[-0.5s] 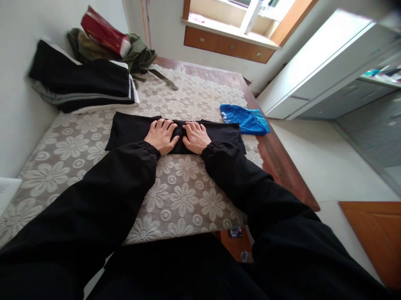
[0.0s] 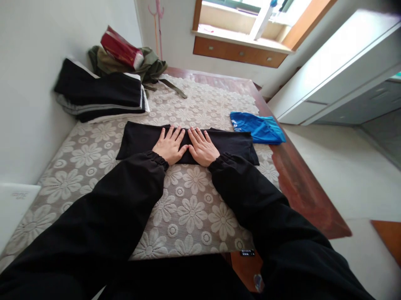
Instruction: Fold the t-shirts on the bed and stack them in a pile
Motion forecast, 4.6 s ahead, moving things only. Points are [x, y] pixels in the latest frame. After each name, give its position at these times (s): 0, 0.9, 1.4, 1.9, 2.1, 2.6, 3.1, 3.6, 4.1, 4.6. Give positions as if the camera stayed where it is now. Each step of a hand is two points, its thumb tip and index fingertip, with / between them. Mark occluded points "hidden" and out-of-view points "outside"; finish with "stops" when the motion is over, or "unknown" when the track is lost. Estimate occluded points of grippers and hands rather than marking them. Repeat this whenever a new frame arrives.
left hand: [187, 146]/[184, 130] [187, 146]/[185, 131] [187, 147]/[185, 131] [187, 147]/[185, 131] [187, 147]/[185, 130] [187, 146]/[185, 130] [187, 146]/[186, 130] [182, 144]/[181, 128] [160, 138]/[155, 125] [150, 137]/[142, 123]
right hand: [189, 147]/[187, 131] [189, 147]/[186, 133] [189, 147]/[186, 132] [189, 148]/[186, 133] [188, 148]/[186, 132] [189, 148]/[187, 132] [189, 147]/[186, 133] [188, 146]/[187, 132] [224, 142]/[225, 130] [230, 142]/[231, 131]

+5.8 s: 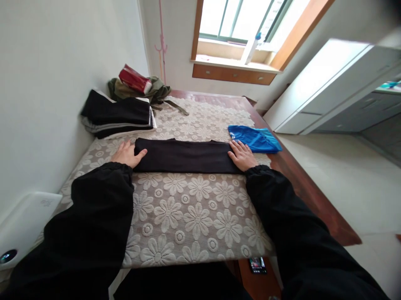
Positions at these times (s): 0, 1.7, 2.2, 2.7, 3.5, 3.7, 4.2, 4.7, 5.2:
plain black t-shirt: [185, 157] [178, 158] [178, 158] [177, 159] [203, 158] stops
right hand: [229, 152]/[229, 143] [240, 146]/[237, 146] [242, 143]/[220, 145] [249, 142]/[222, 143] [227, 154]/[231, 136] [226, 157]/[223, 145] [225, 161]/[221, 149] stops

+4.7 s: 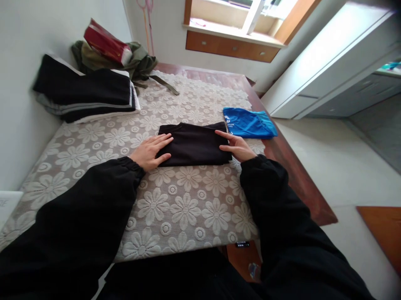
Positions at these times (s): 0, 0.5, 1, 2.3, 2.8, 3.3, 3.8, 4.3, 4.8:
left hand: [170, 155]/[174, 140] [170, 156]/[174, 141] [188, 145]/[186, 137] [231, 224]/[231, 219] [231, 251]/[235, 232] [242, 249]/[241, 243] [227, 235]/[231, 223] [230, 251]/[241, 238] [178, 144]/[178, 132]

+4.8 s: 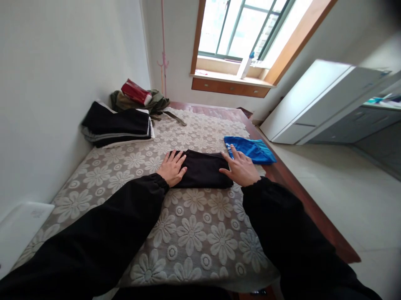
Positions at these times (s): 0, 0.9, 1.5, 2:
left hand: [186, 167]/[186, 156] [193, 167]/[191, 154] [177, 155]/[177, 146] [175, 155]/[177, 148]
right hand: [216, 169]/[217, 152] [208, 156]/[203, 150] [215, 168]/[220, 162] [220, 169]/[224, 160]

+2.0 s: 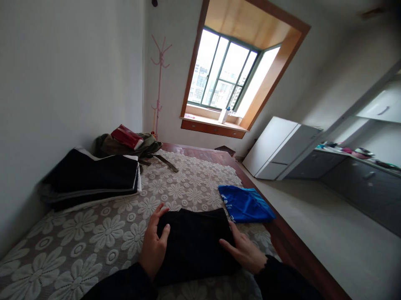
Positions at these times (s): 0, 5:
plain black t-shirt: [194, 243] [268, 213]
black garment with white trim: [94, 172] [150, 202]
right hand: [222, 240]/[224, 221] [163, 209]/[158, 211]

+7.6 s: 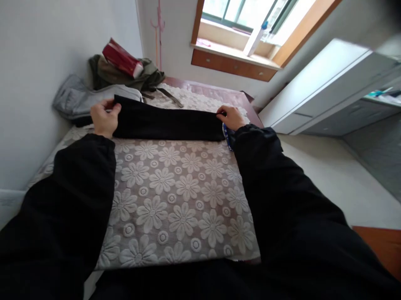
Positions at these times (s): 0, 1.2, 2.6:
black garment with white trim: [169, 123] [170, 143] [169, 140]
left hand: [119, 106]/[114, 100] [123, 132]/[118, 128] [124, 117]/[122, 106]
right hand: [217, 116]/[215, 115] [212, 141]/[214, 140] [209, 125]/[212, 120]

